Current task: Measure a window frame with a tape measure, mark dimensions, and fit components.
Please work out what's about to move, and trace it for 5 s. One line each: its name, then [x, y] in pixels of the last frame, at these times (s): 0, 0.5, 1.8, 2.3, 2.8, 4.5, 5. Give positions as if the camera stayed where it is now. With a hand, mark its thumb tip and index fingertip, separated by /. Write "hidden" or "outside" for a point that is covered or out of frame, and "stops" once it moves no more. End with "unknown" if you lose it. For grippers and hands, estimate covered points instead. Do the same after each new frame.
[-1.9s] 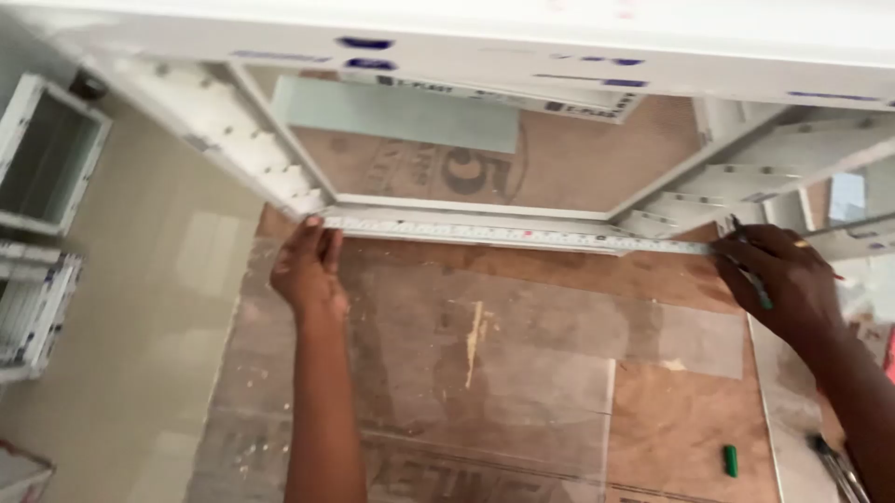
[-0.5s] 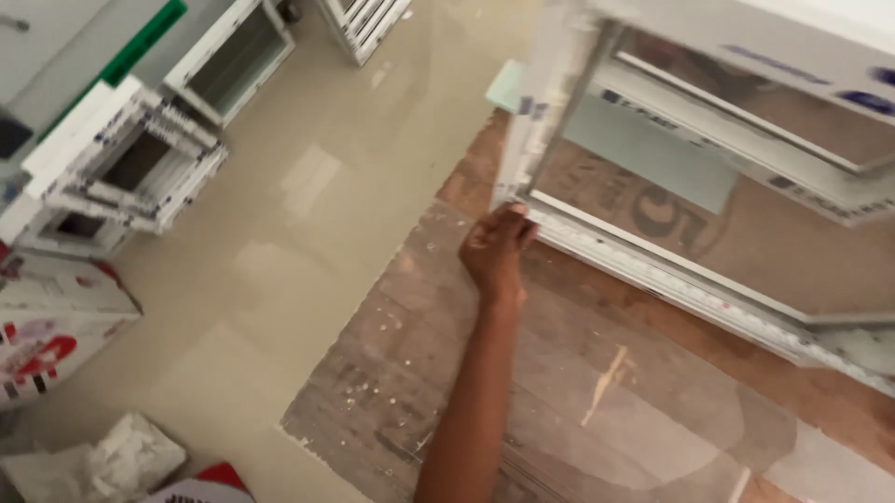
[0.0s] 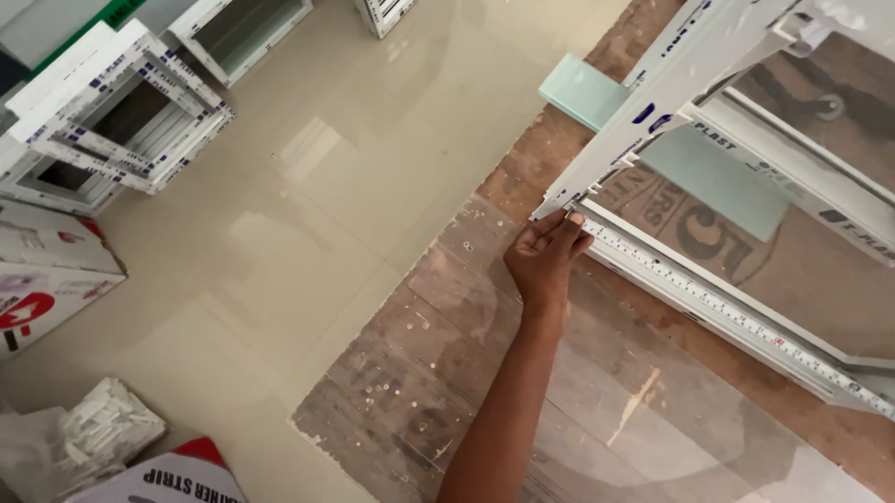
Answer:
tape measure with white blade: [748, 324] [778, 334] [768, 334] outside outside outside outside
left hand: [574, 217]/[568, 212] [566, 215]/[559, 208] [525, 207]/[521, 203] [594, 71]/[573, 39] [610, 42]/[581, 18] outside outside

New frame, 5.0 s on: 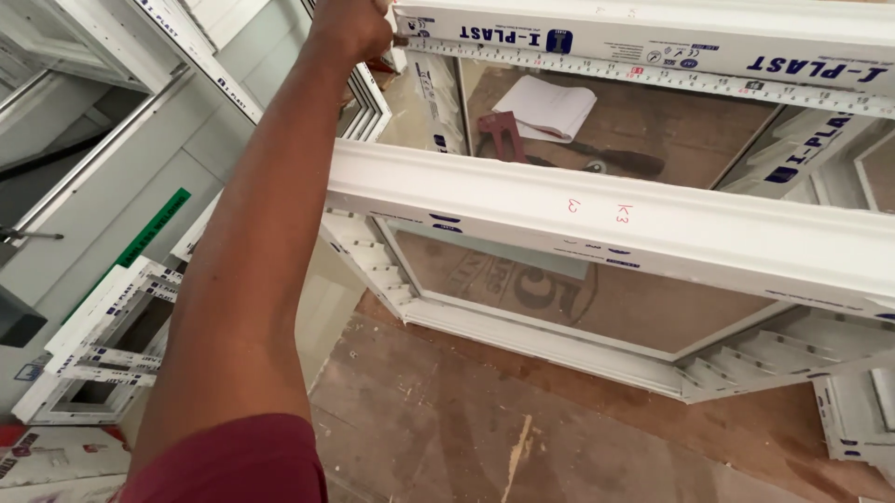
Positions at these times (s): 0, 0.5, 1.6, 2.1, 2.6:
tape measure with white blade: [650, 75] [633, 68] [638, 63] stops
left hand: [380, 40]/[379, 27] [382, 37]/[371, 3] [379, 49]/outside stops

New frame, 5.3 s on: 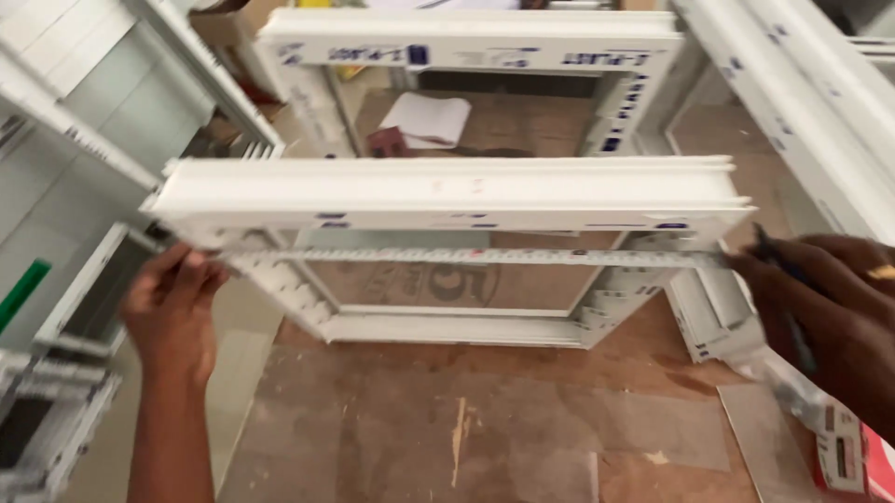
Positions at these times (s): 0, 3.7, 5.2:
tape measure with white blade: [482, 256] [503, 279] hidden
green and black marker pen: [786, 310] [784, 342] hidden
left hand: [202, 261]/[194, 251] [244, 264]/[236, 261] [230, 131]/[236, 145]
right hand: [757, 289]/[744, 259] [752, 314]/[738, 292] unknown

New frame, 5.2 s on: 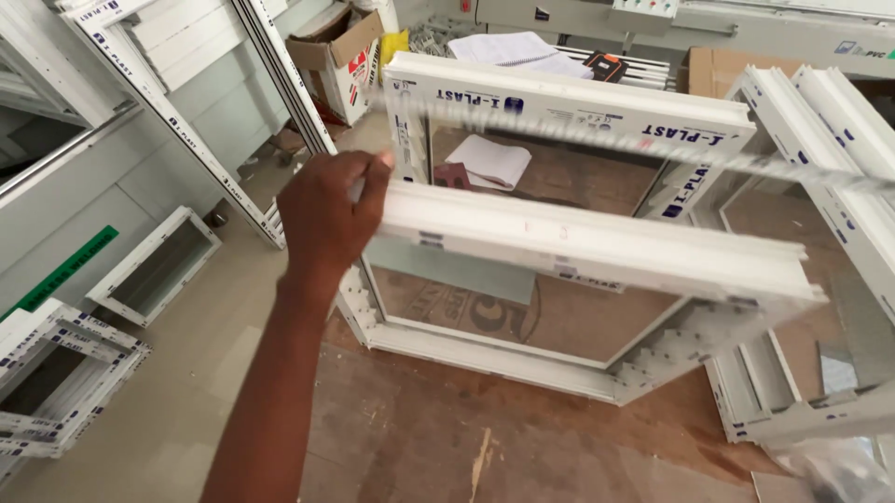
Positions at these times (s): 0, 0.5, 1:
white PVC window frame marked K3: [538, 293] [560, 291] [559, 286]
left hand: [379, 158]/[374, 168] [379, 166]/[383, 184] [379, 166]/[387, 183]

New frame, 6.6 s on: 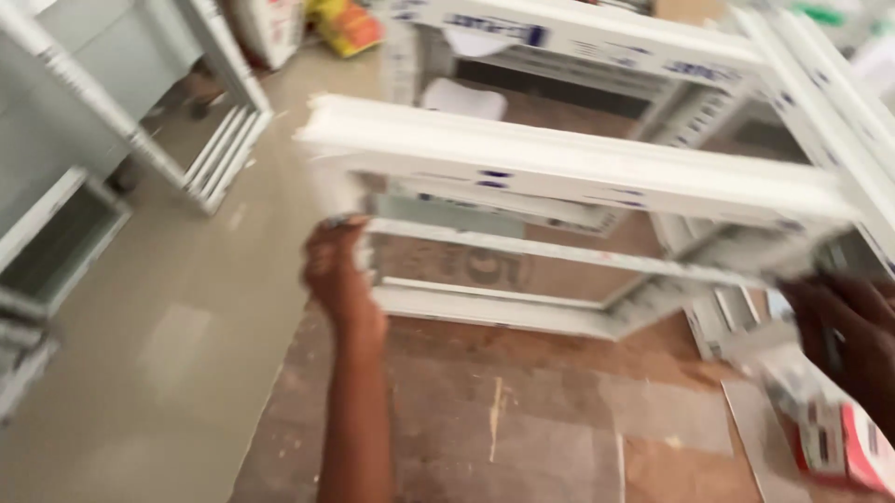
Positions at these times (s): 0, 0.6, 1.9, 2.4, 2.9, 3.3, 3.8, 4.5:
tape measure with white blade: [587, 256] [596, 254] [543, 257] [525, 258] [569, 244] [579, 248] stops
green and black marker pen: hidden [827, 312] hidden hidden hidden [799, 292] [784, 282] [779, 281]
left hand: [359, 228]/[346, 220] [367, 224]/[367, 223] [415, 235]/[417, 243] [408, 235]/[410, 244] [373, 243]/[367, 233] [368, 236]/[363, 230] [353, 235]/[352, 235] [357, 231]/[355, 236]

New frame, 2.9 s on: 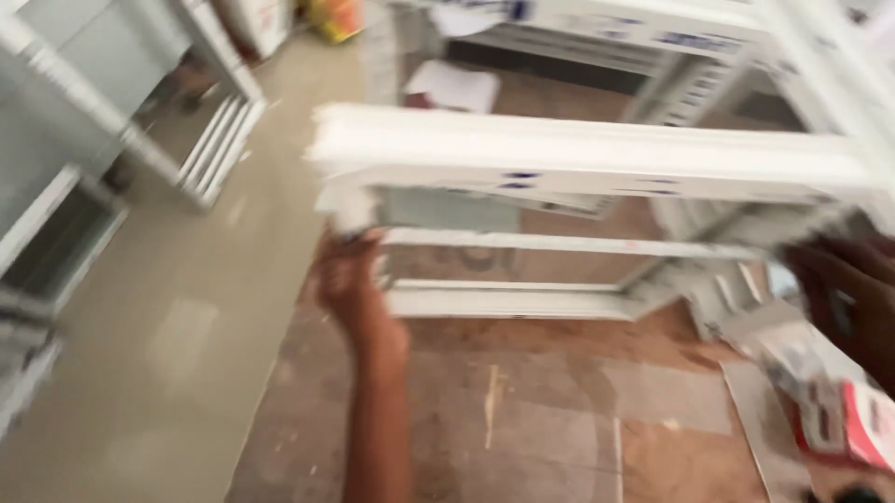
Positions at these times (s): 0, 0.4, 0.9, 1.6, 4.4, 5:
tape measure with white blade: [580, 245] [591, 248] [597, 246] [593, 245] [511, 374] [482, 366]
green and black marker pen: hidden [840, 298] [823, 287] [817, 286] hidden [655, 420]
left hand: [374, 243]/[368, 232] [369, 236]/[365, 229] [354, 235]/[353, 234] [358, 231]/[356, 235] [366, 316]/[376, 317] [297, 304]/[294, 300]
right hand: [835, 282]/[823, 265] [816, 280]/[805, 260] [802, 274]/[793, 255] [795, 275]/[789, 255] unknown

